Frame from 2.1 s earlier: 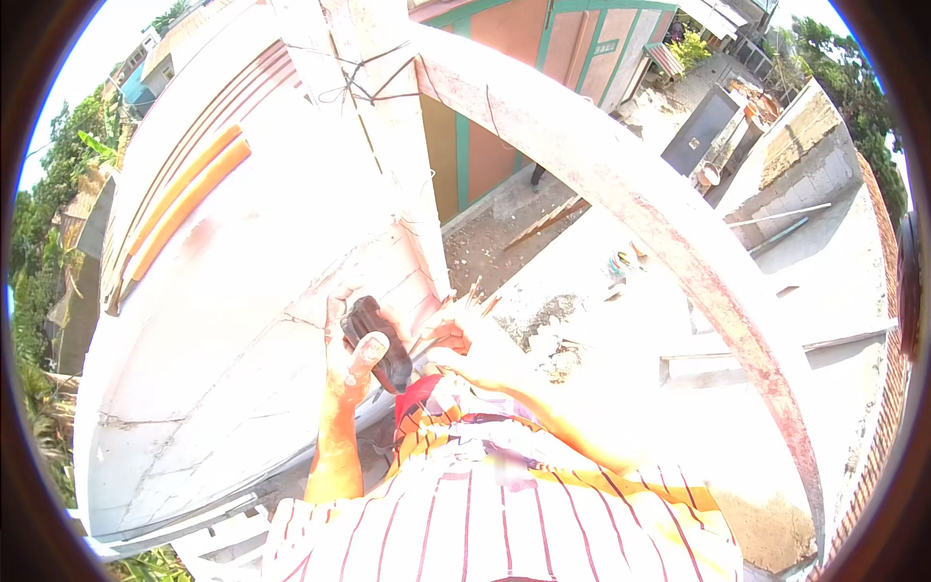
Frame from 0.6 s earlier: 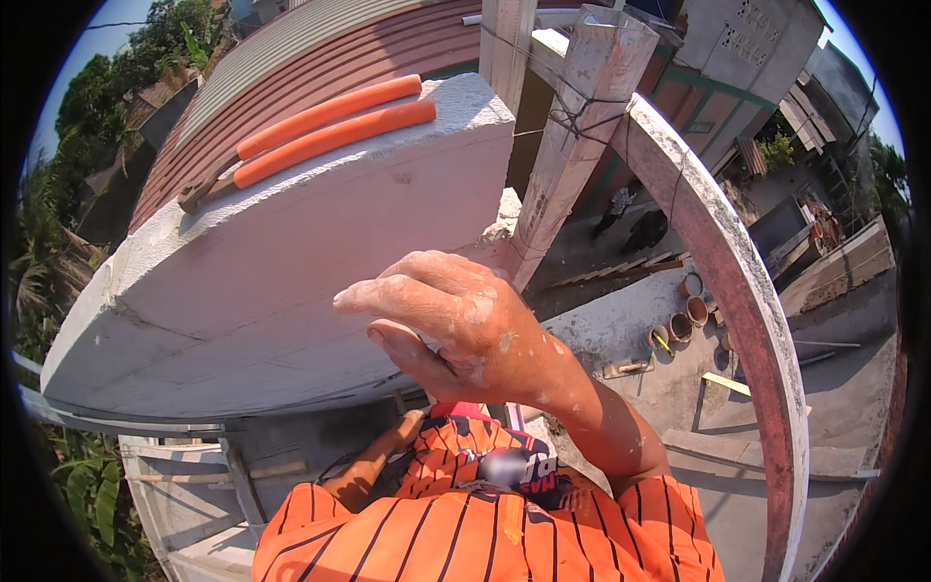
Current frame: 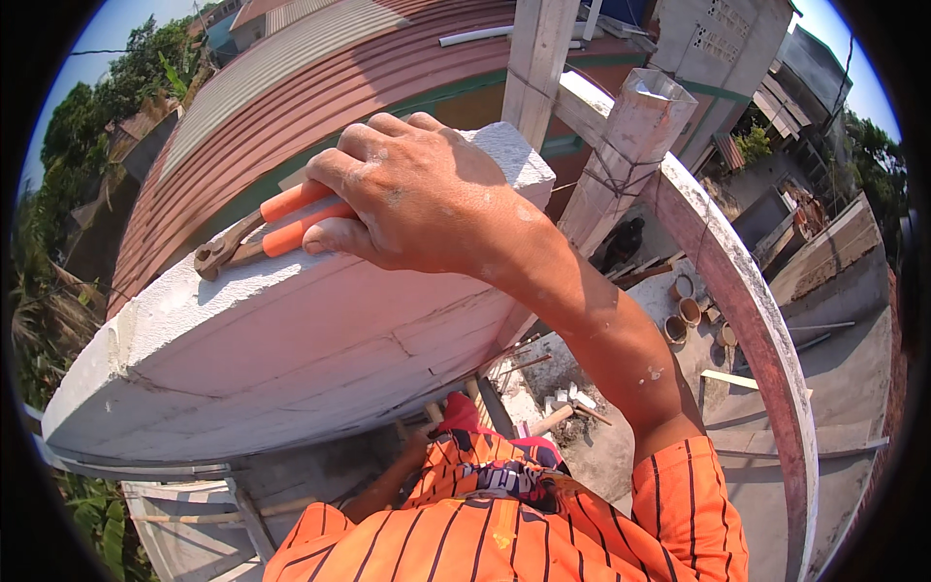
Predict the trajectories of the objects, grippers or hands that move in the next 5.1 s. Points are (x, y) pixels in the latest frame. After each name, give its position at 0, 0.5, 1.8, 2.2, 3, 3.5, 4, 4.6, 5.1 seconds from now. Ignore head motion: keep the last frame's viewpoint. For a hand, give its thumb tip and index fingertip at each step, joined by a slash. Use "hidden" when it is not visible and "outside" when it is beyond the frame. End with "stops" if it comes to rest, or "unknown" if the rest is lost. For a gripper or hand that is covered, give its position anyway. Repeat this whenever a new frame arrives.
orange-handled pincers: (303, 215) (245, 261) (507, 293) (476, 287) (479, 281) (479, 286) (479, 285) (501, 295) (544, 388)
left hand: (445, 439)/(445, 429) (447, 398)/(463, 384) (530, 237)/(601, 247) unknown
right hand: (316, 237)/(329, 173) (358, 389)/(353, 245) (572, 385)/(520, 266) (548, 391)/(504, 280) (497, 371)/(489, 368) (468, 366)/(446, 308) (487, 328)/(464, 299) (539, 311)/(504, 321) (543, 414)/(522, 417)

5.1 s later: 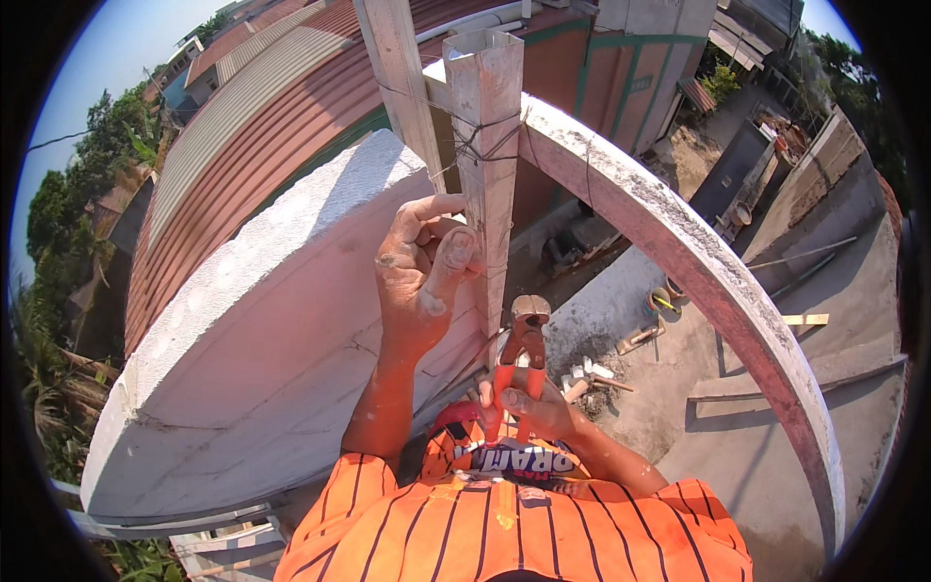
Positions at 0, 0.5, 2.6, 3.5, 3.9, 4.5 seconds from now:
orange-handled pincers: (519, 371) (540, 409) (515, 186) (541, 148) (518, 220) (522, 184)
left hand: (464, 240)/(452, 197) (472, 220)/(442, 167) (639, 311)/(688, 283) unknown
right hand: (499, 398)/(486, 403) (525, 433)/(517, 418) (541, 225)/(523, 165) (597, 158)/(551, 135) (554, 224)/(541, 204) (553, 209)/(528, 173)

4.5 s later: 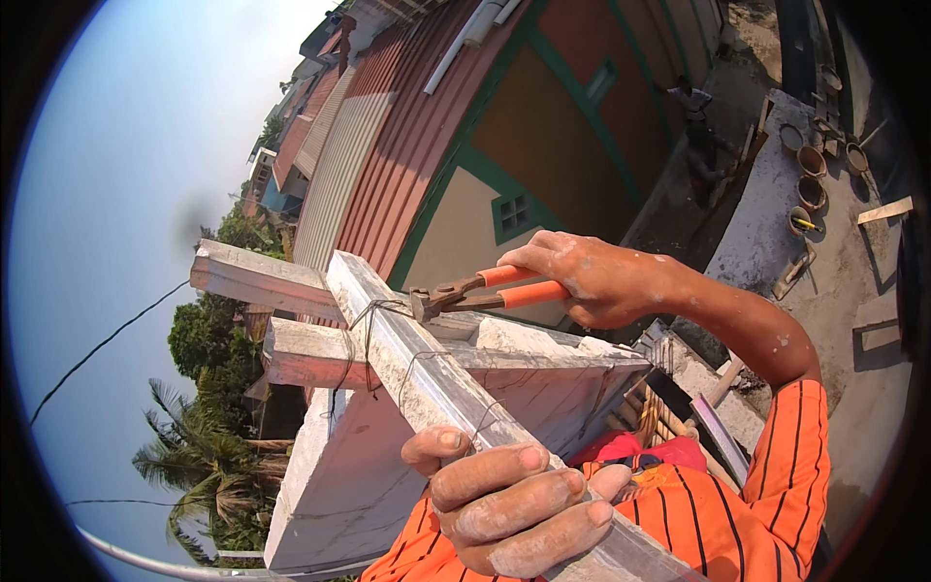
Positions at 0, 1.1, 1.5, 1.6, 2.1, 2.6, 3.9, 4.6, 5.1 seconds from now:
orange-handled pincers: (509, 287) (500, 264) (494, 282) (492, 279) (506, 280) (504, 275) (593, 323) (648, 453) (639, 450)
left hand: (619, 471)/(594, 514) (612, 478)/(593, 514) (613, 479)/(595, 517) (615, 477)/(597, 515) (617, 477)/(602, 512) (616, 479)/(606, 512) (643, 462)/(632, 494) (647, 478)/(643, 481) (675, 455)/(675, 458)
right hand: (561, 293)/(513, 269) (568, 249)/(514, 244) (545, 281)/(496, 264) (551, 278)/(492, 261) (570, 275)/(513, 270) (572, 274)/(518, 265) (586, 343)/(583, 339) (641, 416)/(637, 407) (631, 422)/(622, 412)

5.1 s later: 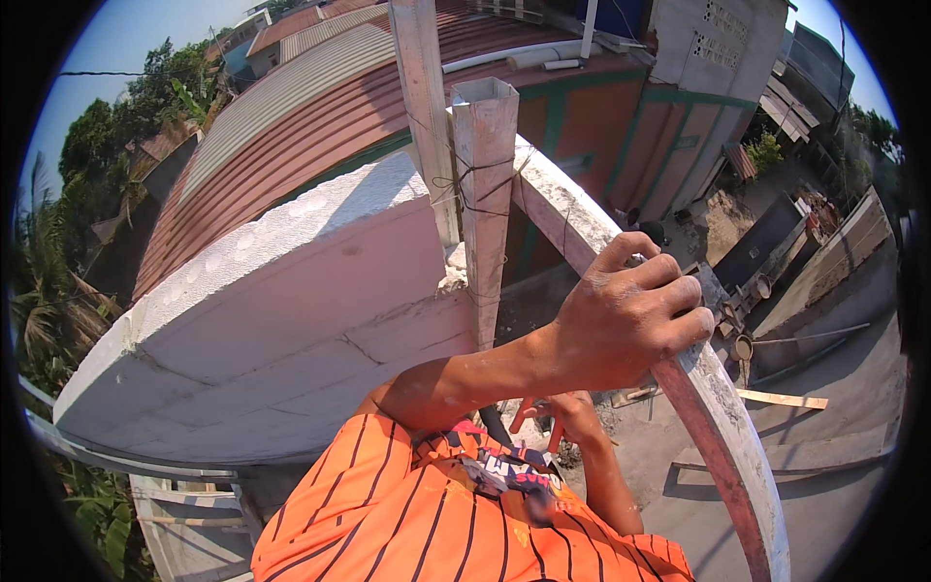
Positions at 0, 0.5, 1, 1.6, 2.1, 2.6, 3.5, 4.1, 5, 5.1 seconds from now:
orange-handled pincers: (541, 416) (566, 390) (554, 385) (667, 397) (658, 408) (662, 412) (662, 402) (682, 407) (675, 399) (678, 398)
left hand: (679, 337)/(693, 323) (465, 223)/(446, 203) (449, 195)/(443, 185) (510, 254)/(504, 222) (486, 265)/(465, 246) (422, 188)/(395, 164) (466, 235)/(446, 223) (469, 191)/(479, 175) (498, 170)/(502, 157) (495, 175)/(496, 156)
right hand: (546, 386)/(532, 380) (560, 396)/(550, 371) (549, 395)/(543, 361) (689, 439)/(716, 342) (690, 435)/(685, 361) (685, 439)/(708, 354) (666, 411)/(717, 358) (670, 438)/(720, 358) (665, 398)/(716, 348) (665, 401)/(713, 346)

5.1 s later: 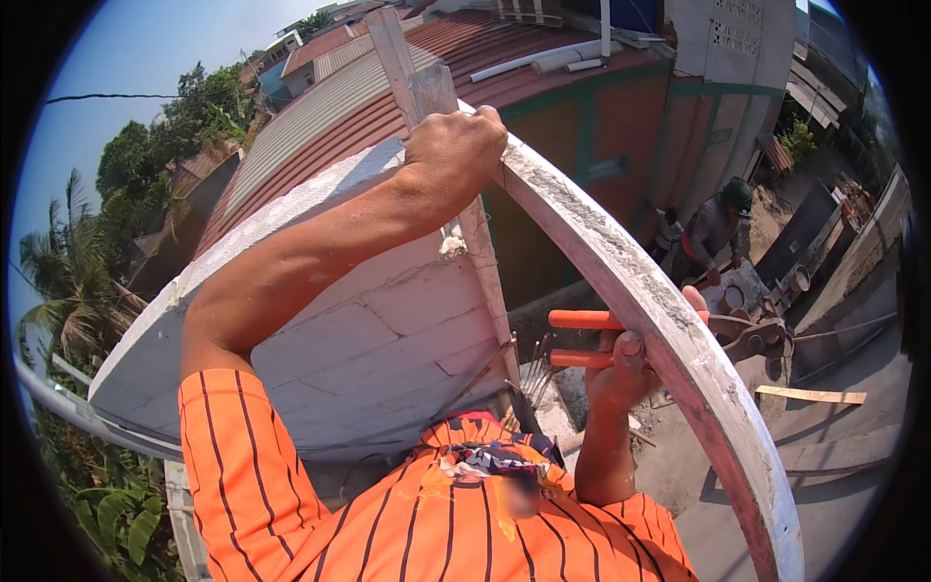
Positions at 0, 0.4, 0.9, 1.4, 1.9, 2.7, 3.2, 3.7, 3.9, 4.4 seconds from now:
orange-handled pincers: (650, 339) (667, 341) (678, 342) (679, 345) (686, 338) (659, 344) (659, 341) (666, 331) (662, 347) (697, 348)
thin dark tie wire: hidden hidden hidden hidden (459, 122) (449, 138) (451, 136) (432, 136) (432, 138) (425, 125)
left hand: (469, 149)/(467, 134) (463, 135)/(467, 118) (461, 139)/(463, 125) (465, 147)/(471, 134) (555, 33)/(539, 28) (402, 172)/(404, 149) (421, 163)/(415, 153) (383, 142)/(387, 139) (383, 138)/(386, 138) (398, 124)/(398, 141)
right hand: (627, 334)/(691, 289) (621, 324)/(690, 274) (610, 325)/(677, 272) (606, 329)/(672, 277) (606, 329)/(672, 279) (675, 337)/(743, 296) (668, 341)/(735, 297) (659, 349)/(726, 302) (653, 358)/(718, 309) (646, 371)/(702, 305)

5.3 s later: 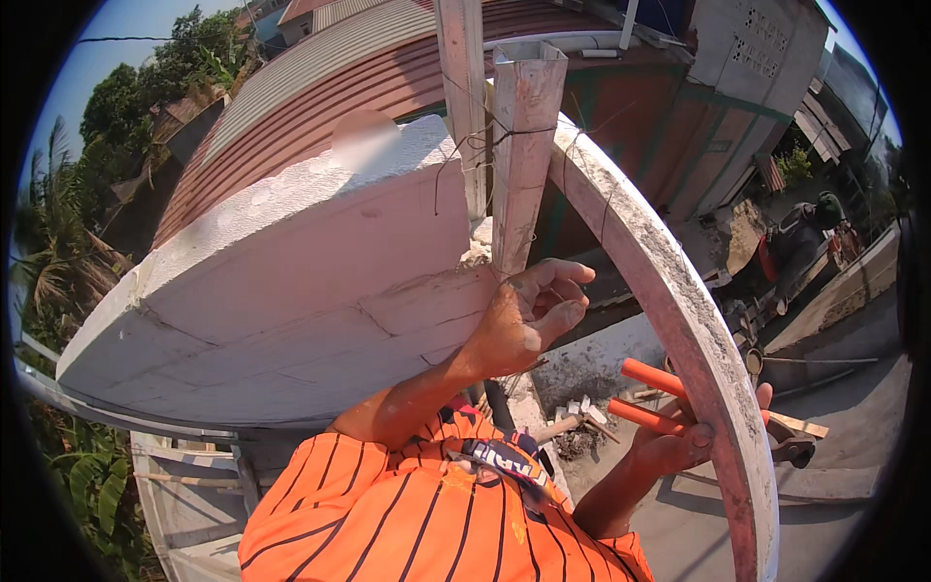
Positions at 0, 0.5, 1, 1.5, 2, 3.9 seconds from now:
orange-handled pincers: (695, 413) (714, 397) (705, 309) (679, 212) (640, 125) (652, 214)
left hand: (580, 311)/(587, 273) (648, 294)/(673, 258) (679, 324)/(689, 314) (685, 353)/(698, 339) (663, 302)/(675, 306) (613, 292)/(620, 286)
right hand: (722, 449)/(772, 393) (712, 383)/(724, 364) (657, 355)/(668, 352) (692, 382)/(700, 378) (647, 219)/(649, 211) (654, 202)/(636, 195)

